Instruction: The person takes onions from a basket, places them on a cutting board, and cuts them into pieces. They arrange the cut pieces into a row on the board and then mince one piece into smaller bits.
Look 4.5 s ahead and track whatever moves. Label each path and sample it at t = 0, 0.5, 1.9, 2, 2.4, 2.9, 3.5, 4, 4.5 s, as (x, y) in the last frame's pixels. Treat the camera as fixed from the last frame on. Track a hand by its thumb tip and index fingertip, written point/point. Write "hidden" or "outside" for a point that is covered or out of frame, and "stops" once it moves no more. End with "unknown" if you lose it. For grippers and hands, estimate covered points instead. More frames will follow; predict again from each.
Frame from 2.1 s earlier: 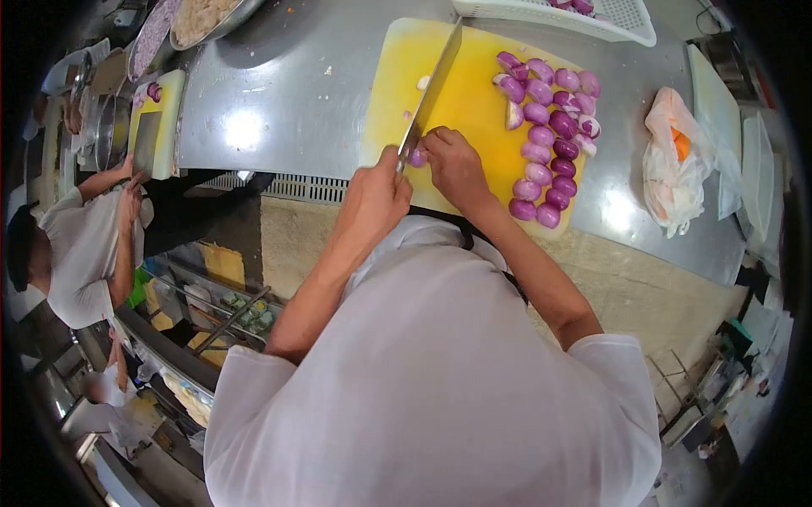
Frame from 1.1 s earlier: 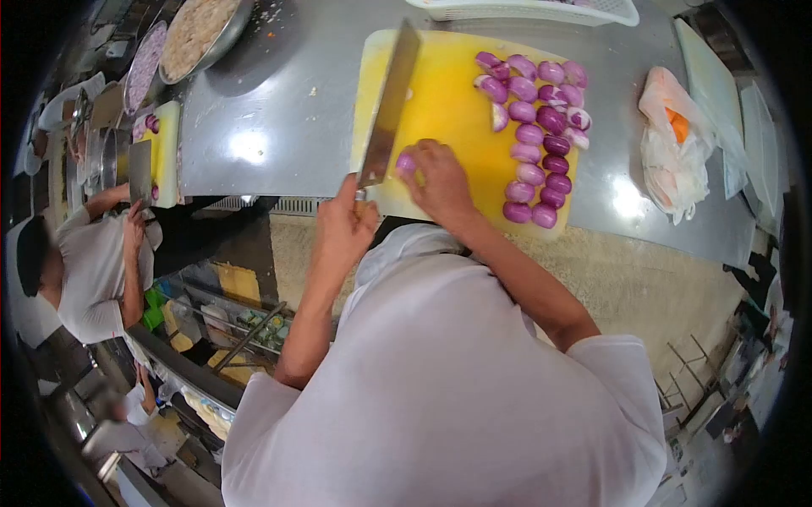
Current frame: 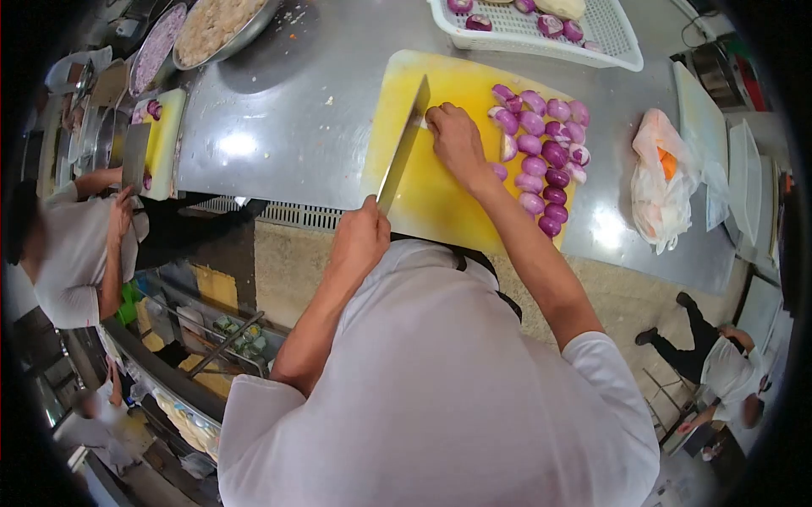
steel cleaver: (405, 143) (412, 145) (414, 145) (411, 141) (412, 149) (418, 147) (425, 142) (433, 142) (442, 140)
purple onion half: (499, 171) (499, 171) (481, 169) (456, 157) (429, 140) (433, 140) (436, 142) (441, 143) (443, 143)
left hand: (384, 209)/(375, 212) (388, 216)/(381, 215) (382, 205)/(380, 188) (380, 207)/(380, 181) (384, 211)/(376, 199) (391, 208)/(388, 196) (394, 216)/(390, 197) (398, 217)/(397, 193) (399, 216)/(399, 192)
right hand: (441, 124)/(433, 118) (445, 125)/(438, 120) (487, 176)/(487, 163) (465, 161)/(463, 150) (444, 142)/(432, 131) (446, 145)/(436, 132) (449, 143)/(443, 133) (449, 141)/(447, 135) (452, 140)/(451, 133)

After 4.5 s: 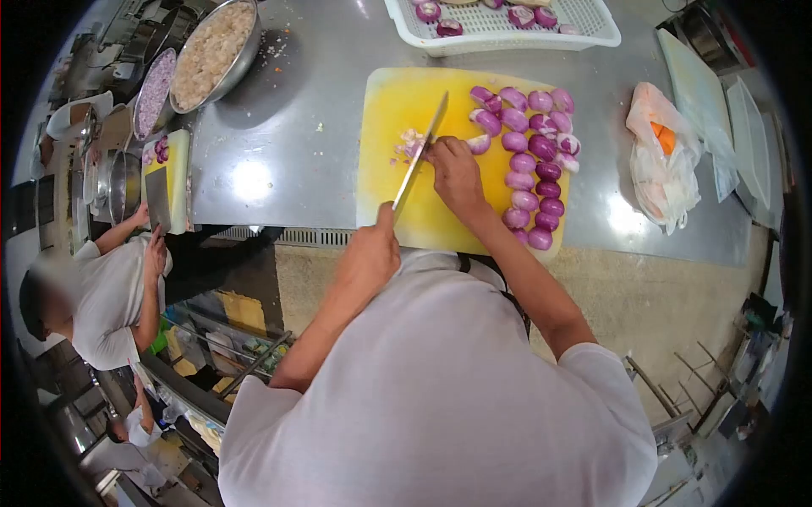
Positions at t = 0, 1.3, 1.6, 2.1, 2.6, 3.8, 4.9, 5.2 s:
steel cleaver: (421, 152) (418, 162) (412, 163) (419, 173) (424, 174) (410, 164) (419, 174) (422, 170)
purple and white onion wedge: (478, 144) (478, 144) (478, 144) (478, 144) (471, 144) (448, 157) stops
right hand: (435, 150)/(432, 143) (445, 151)/(440, 149) (442, 152)/(437, 149) (441, 154)/(440, 153) (476, 148)/(472, 140) (463, 155)/(457, 148) (454, 158)/(449, 150) (454, 158)/(447, 148)

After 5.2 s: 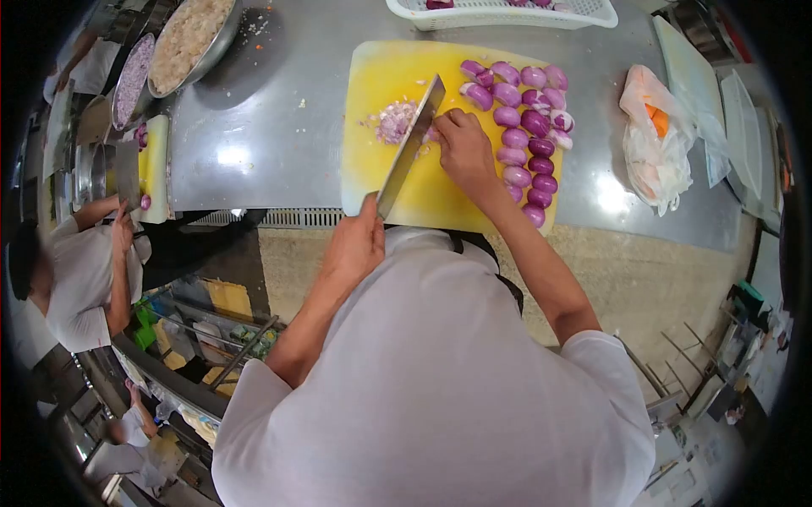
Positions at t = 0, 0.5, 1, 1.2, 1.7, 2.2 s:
right hand: (444, 131)/(437, 122) (449, 137)/(444, 130) (453, 134)/(452, 131) (454, 138)/(452, 135) (453, 134)/(449, 130) (450, 132)/(448, 128)

